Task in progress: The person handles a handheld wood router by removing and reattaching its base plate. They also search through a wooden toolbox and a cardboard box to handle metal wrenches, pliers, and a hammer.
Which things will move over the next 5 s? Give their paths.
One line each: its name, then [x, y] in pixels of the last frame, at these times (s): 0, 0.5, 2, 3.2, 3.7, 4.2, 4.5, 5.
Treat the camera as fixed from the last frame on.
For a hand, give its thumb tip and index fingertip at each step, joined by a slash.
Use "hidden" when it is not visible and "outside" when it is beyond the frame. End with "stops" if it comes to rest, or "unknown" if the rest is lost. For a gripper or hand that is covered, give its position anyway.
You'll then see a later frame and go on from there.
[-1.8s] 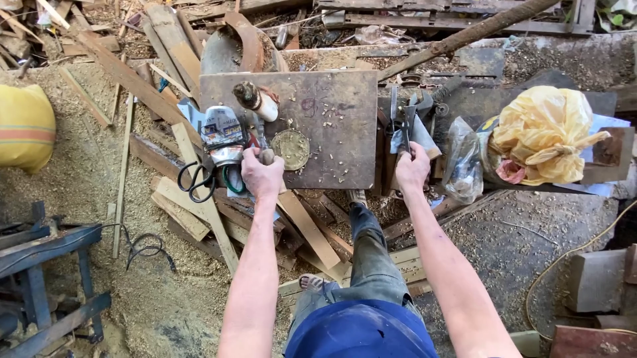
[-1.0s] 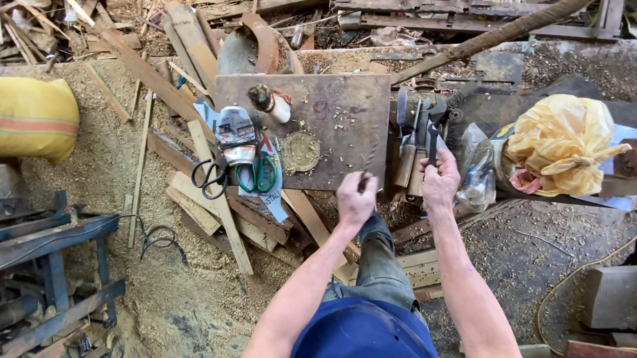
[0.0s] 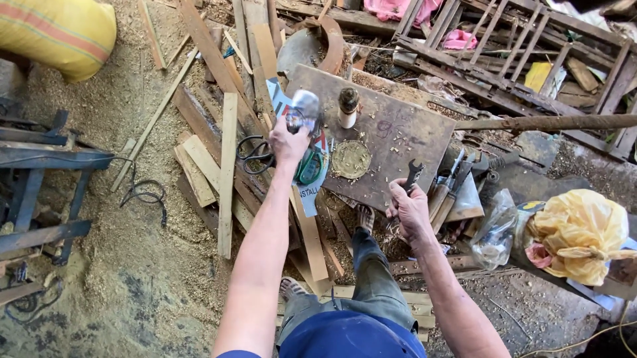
hand auger with wooden handle: [395, 221] [394, 199] hidden hidden hidden hidden hidden hidden
dark open-end wrench: [410, 179] [426, 158] hidden [624, 249] [403, 189] [416, 192] [413, 190] [408, 195]
shiny silver labelled container: [302, 111] [226, 201] hidden hidden hidden hidden hidden hidden
white glue bottle with dark top: [347, 107] [347, 107] [514, 139] [584, 284] stops
green-handled scissors: [311, 162] [311, 162] [311, 162] [311, 162] [375, 215] [441, 269] [430, 261] [415, 266]
left hand: [308, 129]/[296, 122] [232, 201]/[231, 201] [275, 221]/[271, 215] [342, 200]/[339, 194] [348, 194]/[339, 183] [345, 173]/[344, 174] [341, 174]/[339, 174] [353, 183]/[350, 178]
right hand: [391, 183]/[392, 183] [400, 163]/[404, 163] [468, 123]/[475, 122] [588, 237]/[616, 242] [387, 194]/[390, 194] [401, 197]/[392, 205] [398, 194]/[396, 202] [395, 196]/[386, 197]

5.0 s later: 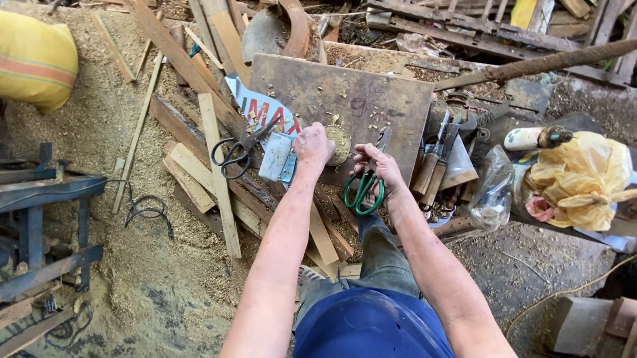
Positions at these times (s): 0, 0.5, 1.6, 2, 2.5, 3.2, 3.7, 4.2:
dark open-end wrench: [380, 142] [406, 149] hidden hidden hidden [454, 216] [469, 213] hidden
green-handled scissors: [367, 184] [383, 188] [437, 232] [441, 241] [436, 253] [434, 261] [450, 259] [460, 260]
black-handled scissors: [240, 151] [249, 141] [426, 219] [434, 222] [430, 233] [426, 244] [441, 243] [453, 244]
pale blue panel offcut with red lettering: [269, 119] [269, 119] [247, 128] [289, 123] [265, 124] [414, 134] [496, 147] [496, 147]
folded blue-grey sandpaper: [278, 157] [278, 157] [258, 148] [290, 148] [258, 152] [405, 164] [393, 149] [446, 166]
left hand: [324, 140]/[320, 136] [281, 135]/[275, 117] [282, 155]/[238, 139] [299, 158]/[265, 145] [262, 155]/[233, 151] [393, 177]/[380, 154] [397, 162]/[364, 144] [347, 175]/[323, 136]
right hand: [366, 144]/[357, 147] [391, 145]/[386, 154] [440, 184]/[435, 197] [448, 193]/[440, 203] [447, 208]/[440, 217] [437, 214]/[434, 225] [453, 214]/[451, 225] [463, 215]/[462, 227]

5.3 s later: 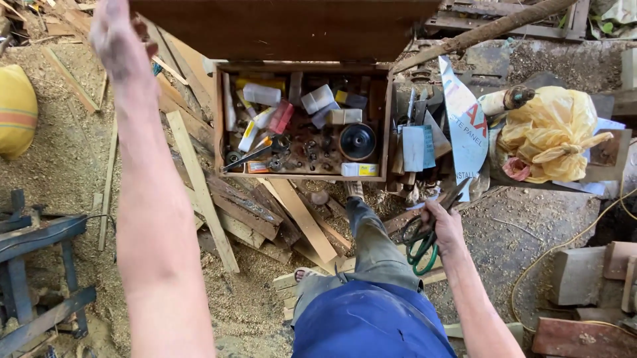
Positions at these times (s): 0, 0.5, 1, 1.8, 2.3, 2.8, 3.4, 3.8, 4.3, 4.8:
hand auger with wooden handle: hidden hidden hidden hidden hidden hidden [410, 231] [405, 229] [411, 237] [406, 216]
green-handled scissors: [425, 247] [427, 245] [448, 246] [417, 247] [401, 264] [401, 259] [391, 251] [367, 251] [384, 244] [402, 249]
black-handled scissors: [422, 228] [421, 225] [435, 228] [416, 227] [399, 241] [392, 240] [372, 242] [360, 239] [375, 235] [389, 237]
large dark wooden toolbox lid: [289, 28] [303, 22] [271, 45] [506, 117] stops
small white box with yellow label: [359, 170] [375, 164] [475, 210] stops
left hand: outside/[132, 7] [370, 165]/[362, 159] [242, 22]/[222, 7] [427, 249]/[413, 195] [420, 240]/[402, 207] [410, 240]/[402, 235] [389, 232]/[389, 235] [371, 230]/[380, 227] [393, 220]/[388, 219] [410, 224]/[404, 218]
right hand: [426, 200]/[425, 205] [429, 198]/[425, 203] [440, 198]/[437, 202] [445, 192]/[415, 196] [423, 208]/[408, 209] [419, 203]/[410, 205] [427, 203]/[417, 202] [413, 203]/[407, 194] [413, 214]/[410, 208] [407, 205]/[407, 200]

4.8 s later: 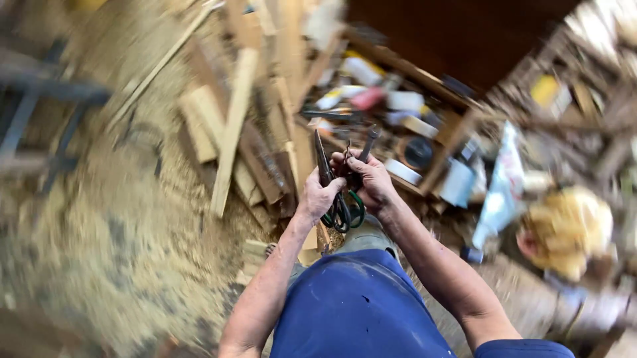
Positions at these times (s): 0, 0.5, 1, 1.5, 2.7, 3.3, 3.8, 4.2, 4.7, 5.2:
hand auger with wooden handle: [349, 169] [273, 153] [129, 165] outside hidden outside hidden hidden hidden hidden
dark open-end wrench: [367, 147] [335, 140] [194, 141] [86, 143] outside outside hidden hidden hidden hidden
green-handled scissors: [347, 204] [287, 199] [167, 215] [35, 189] outside outside outside outside outside outside
black-handled scissors: [332, 194] [269, 188] [146, 213] [13, 201] outside outside outside outside outside outside
left hand: [352, 177]/[346, 171] [287, 163]/[285, 168] [154, 181]/[162, 182] [29, 173]/[26, 190] outside outside outside outside outside outside
right hand: [348, 157]/[347, 152] [327, 159]/[318, 156] [195, 181]/[199, 185] [93, 147]/[99, 161] outside outside outside outside outside outside

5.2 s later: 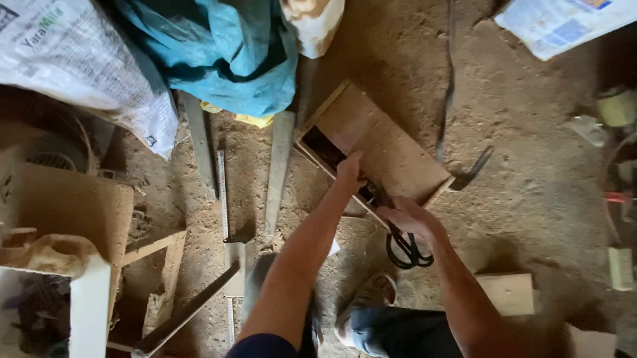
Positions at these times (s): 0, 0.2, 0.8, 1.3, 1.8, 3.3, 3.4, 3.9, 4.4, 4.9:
green-handled scissors: [406, 242] [395, 219] [393, 161] stops
black-handled scissors: [398, 240] [390, 216] [383, 154] stops
small light wooden toolbox lid: [383, 144] [393, 125] [412, 120] [416, 112] [417, 95] [353, 179] [353, 179] [353, 179] [353, 179] [367, 153]
left hand: [362, 149]/[354, 155] [382, 122]/[376, 125] [299, 167]/[301, 170] [310, 173]/[308, 175] [311, 121]/[305, 107] outside outside outside outside/[354, 341] [411, 281]/[410, 273]
right hand: [364, 200]/[377, 193] [362, 199]/[377, 197] [374, 146]/[383, 124] [419, 126]/[430, 113] [459, 112]/[469, 118] [463, 325]/[469, 286] [512, 329]/[520, 289] outside [422, 232]/[410, 201] [412, 188]/[396, 158]

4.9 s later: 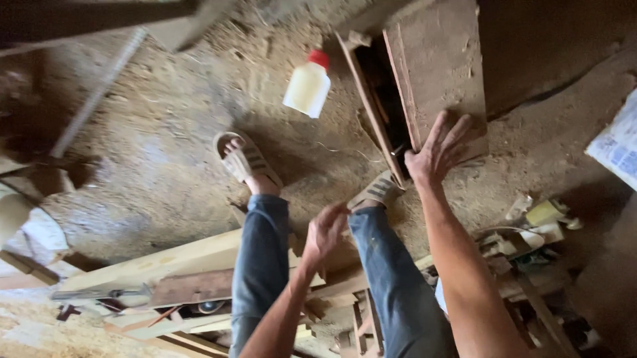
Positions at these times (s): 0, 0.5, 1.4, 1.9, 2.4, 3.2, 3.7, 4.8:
small light wooden toolbox lid: [440, 80] [523, 86] [516, 69] [522, 64] [412, 105] hidden hidden hidden
silver locking pliers: [436, 148] [436, 148] [392, 228] [345, 222] [327, 286] hidden outside outside
left hand: [347, 215]/[350, 207] [399, 163]/[402, 143] [391, 237]/[399, 227] [358, 227]/[357, 239] [324, 352]/[315, 309] outside outside outside
right hand: [416, 145]/[448, 115] [541, 130]/[598, 104] [403, 248]/[394, 218] [561, 171]/[528, 157] [345, 306]/[354, 265] unknown

